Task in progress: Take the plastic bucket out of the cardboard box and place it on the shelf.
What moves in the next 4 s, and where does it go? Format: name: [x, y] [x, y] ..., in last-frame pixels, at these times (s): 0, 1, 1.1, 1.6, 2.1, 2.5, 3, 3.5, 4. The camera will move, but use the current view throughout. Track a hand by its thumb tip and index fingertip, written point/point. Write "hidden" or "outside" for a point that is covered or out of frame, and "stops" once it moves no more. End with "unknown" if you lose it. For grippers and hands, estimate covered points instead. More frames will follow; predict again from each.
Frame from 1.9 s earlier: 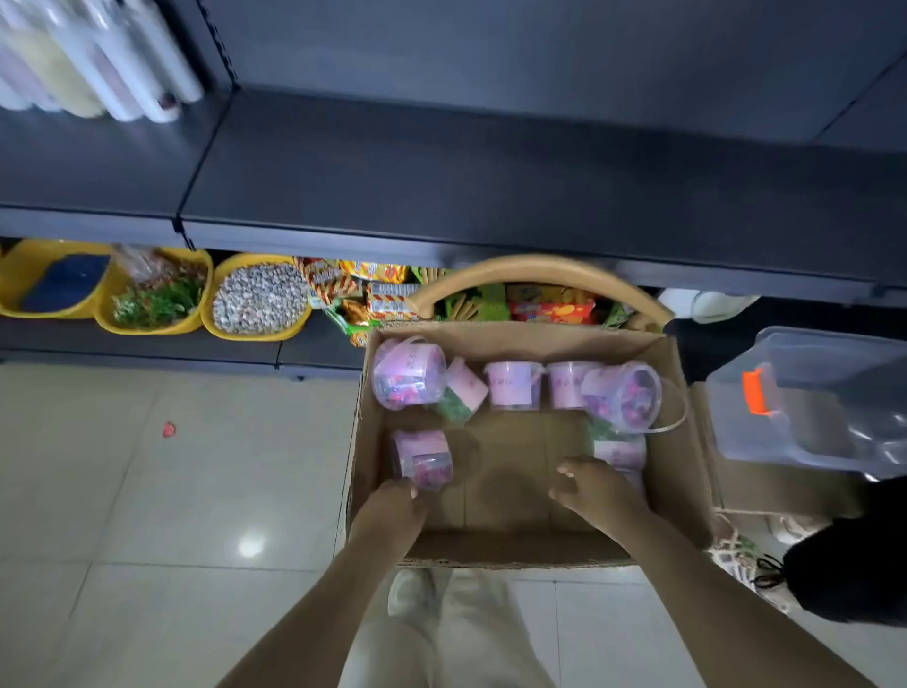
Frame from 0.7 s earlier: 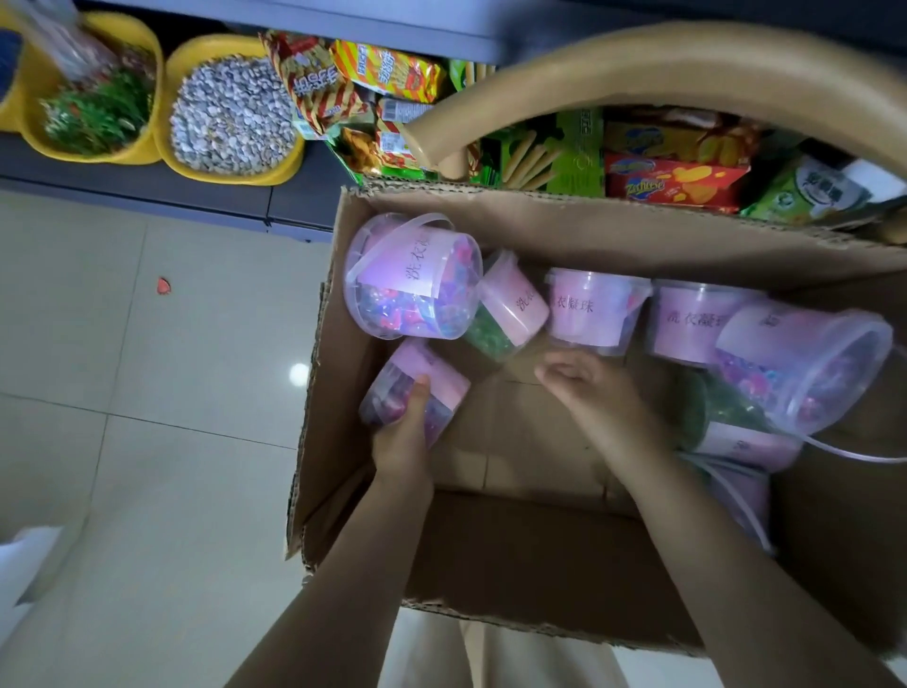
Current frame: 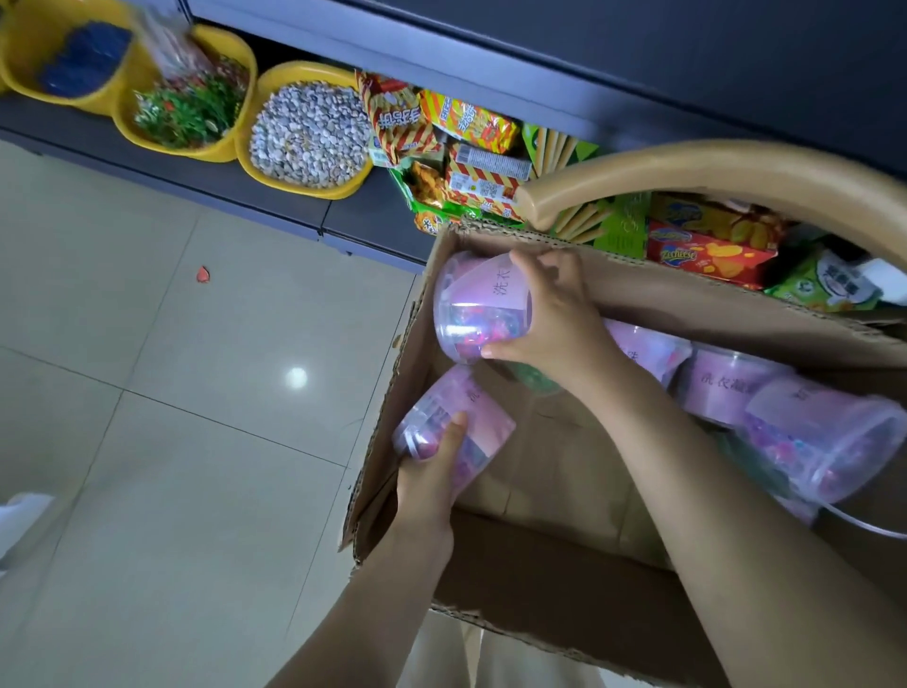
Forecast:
clear bucket of pink and blue pods: [453, 430] [453, 461] [455, 458] outside hidden hidden hidden hidden hidden
clear bucket of pink and blue pods: [482, 305] [550, 402] [567, 416] outside hidden hidden hidden hidden hidden
left hand: [471, 414]/[466, 430] [463, 456]/[457, 445] [473, 456]/[463, 438] outside/[528, 618] unknown
right hand: [478, 354]/[511, 254] [543, 426]/[568, 397] [562, 441]/[587, 412] outside/[776, 628] unknown

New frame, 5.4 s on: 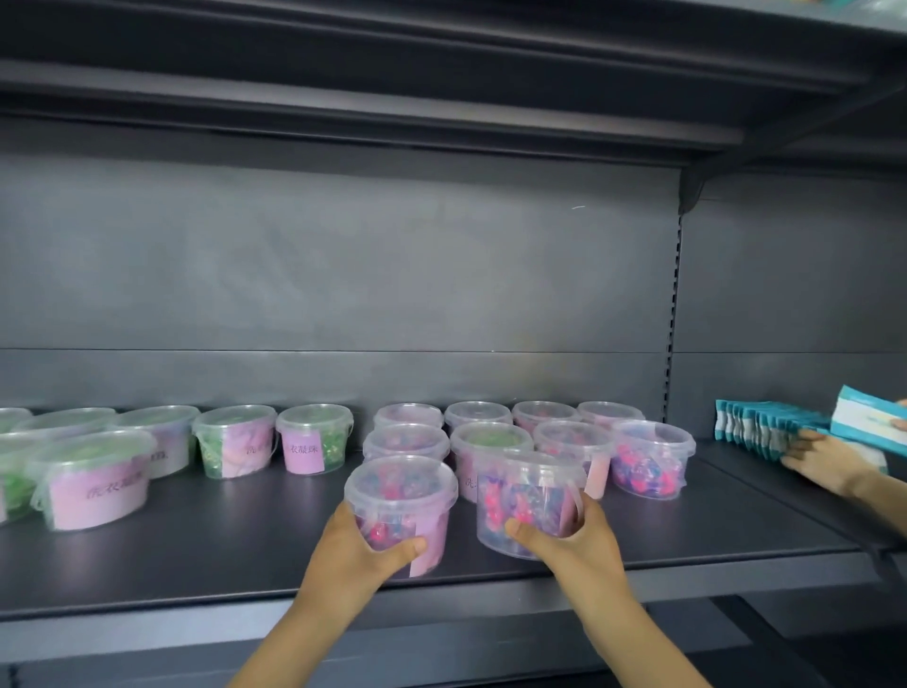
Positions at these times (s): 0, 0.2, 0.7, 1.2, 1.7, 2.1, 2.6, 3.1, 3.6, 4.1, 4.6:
clear bucket of pink and blue pods: [527, 504] [507, 491] [509, 507] [503, 508] stops
left hand: [424, 542]/[378, 491] [423, 539]/[372, 484] [420, 535]/[369, 485] [410, 533]/[367, 482] [408, 575]/[371, 508] [289, 629]/[285, 581] outside unknown
right hand: [505, 526]/[548, 483] [484, 527]/[536, 475] [488, 546]/[535, 491] [482, 554]/[532, 493] [489, 566]/[539, 512] [515, 615]/[544, 582] outside unknown

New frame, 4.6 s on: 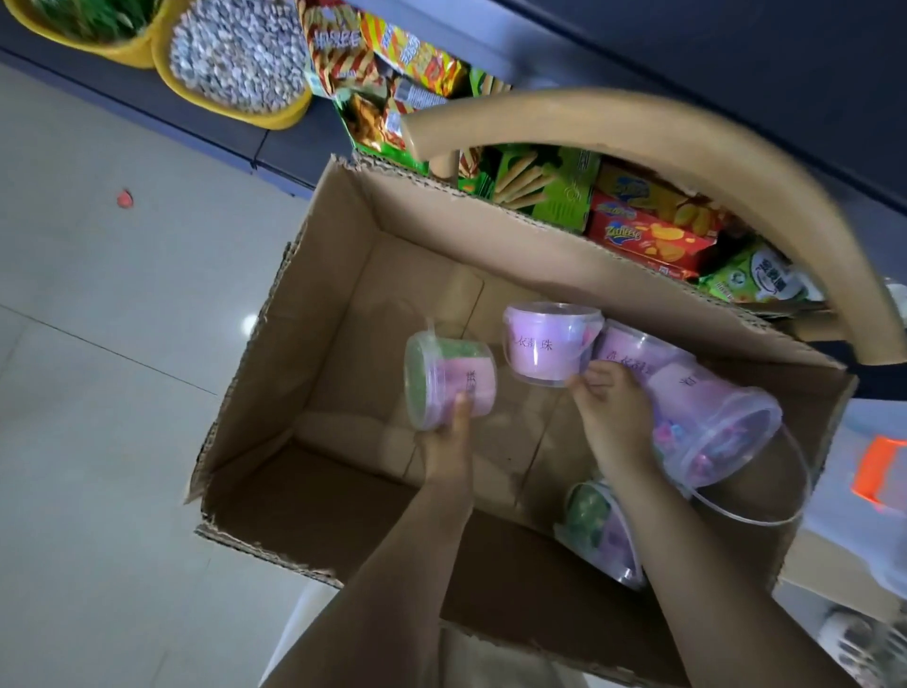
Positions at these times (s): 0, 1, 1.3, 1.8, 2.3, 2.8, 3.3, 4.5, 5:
clear bucket of green pods: [449, 380] [420, 339] [418, 338] [319, 388] hidden hidden hidden hidden hidden
clear bucket of pink and blue pods: [550, 342] [543, 334] [538, 368] [573, 418] hidden hidden hidden hidden hidden
left hand: [477, 387]/[457, 390] [435, 349]/[428, 341] [431, 342]/[426, 338] [339, 395]/[303, 357] unknown
right hand: [573, 375]/[586, 369] [510, 339]/[558, 334] [513, 365]/[556, 371] [535, 409]/[579, 396] unknown

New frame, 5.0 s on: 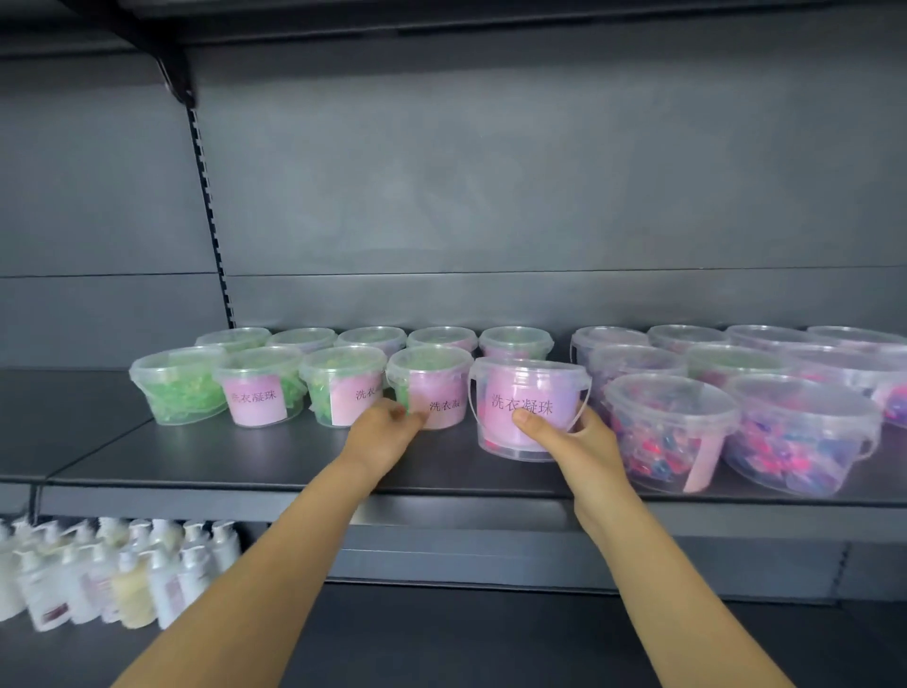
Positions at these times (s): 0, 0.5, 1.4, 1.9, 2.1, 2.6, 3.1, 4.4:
clear bucket of pink and blue pods: [529, 407] [633, 627] hidden outside outside outside outside outside
left hand: [422, 412]/[412, 417] [543, 681]/[545, 626] unknown
right hand: [511, 416]/[534, 391] outside/[634, 588] unknown

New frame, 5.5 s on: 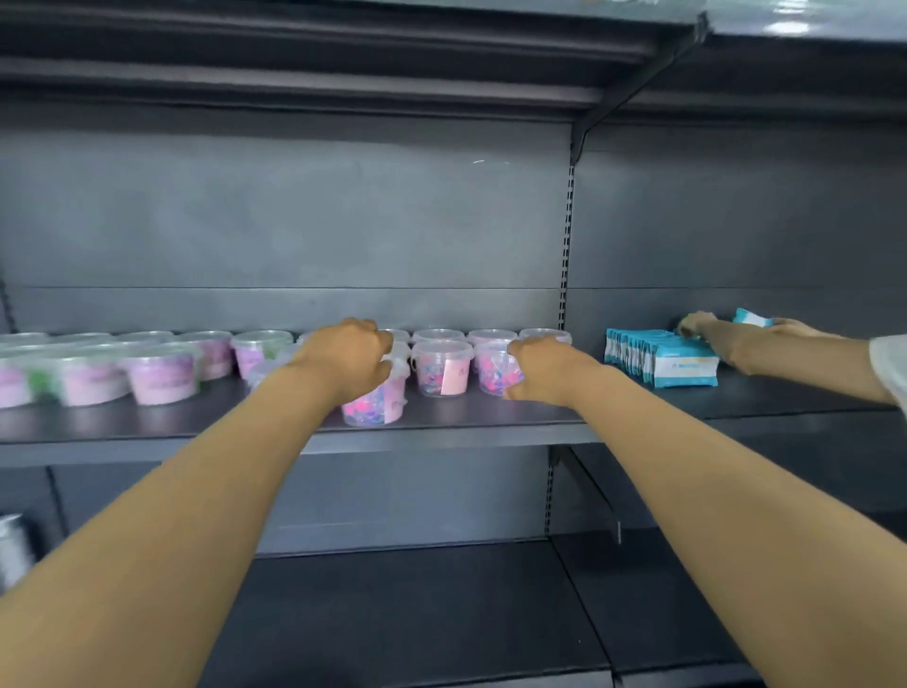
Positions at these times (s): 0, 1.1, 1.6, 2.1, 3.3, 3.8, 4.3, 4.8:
left hand: [384, 359]/[380, 346] outside outside outside outside outside outside outside
right hand: [501, 395]/[514, 367] outside outside outside outside outside outside outside

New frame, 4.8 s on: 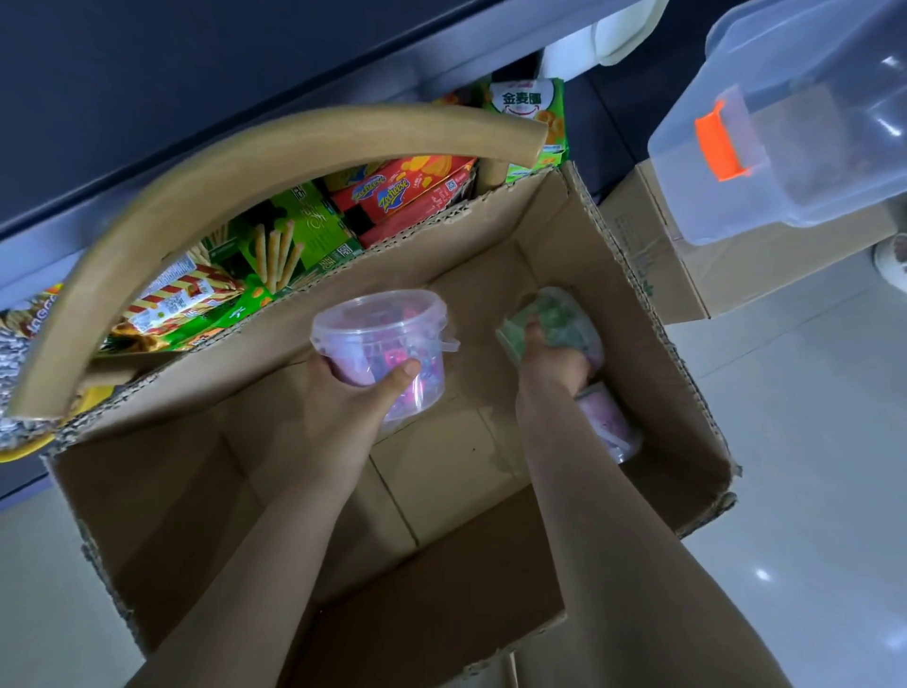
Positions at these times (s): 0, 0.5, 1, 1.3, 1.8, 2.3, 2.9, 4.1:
clear bucket of pink and blue pods: [381, 353] [335, 394] outside hidden hidden hidden hidden hidden
clear bucket of green pods: [550, 333] [506, 369] [398, 382] hidden hidden hidden hidden hidden
left hand: [416, 360]/[367, 325] [358, 405]/[327, 368] outside unknown
right hand: [533, 318]/[565, 357] [489, 374]/[533, 363] [372, 448]/[417, 333] unknown

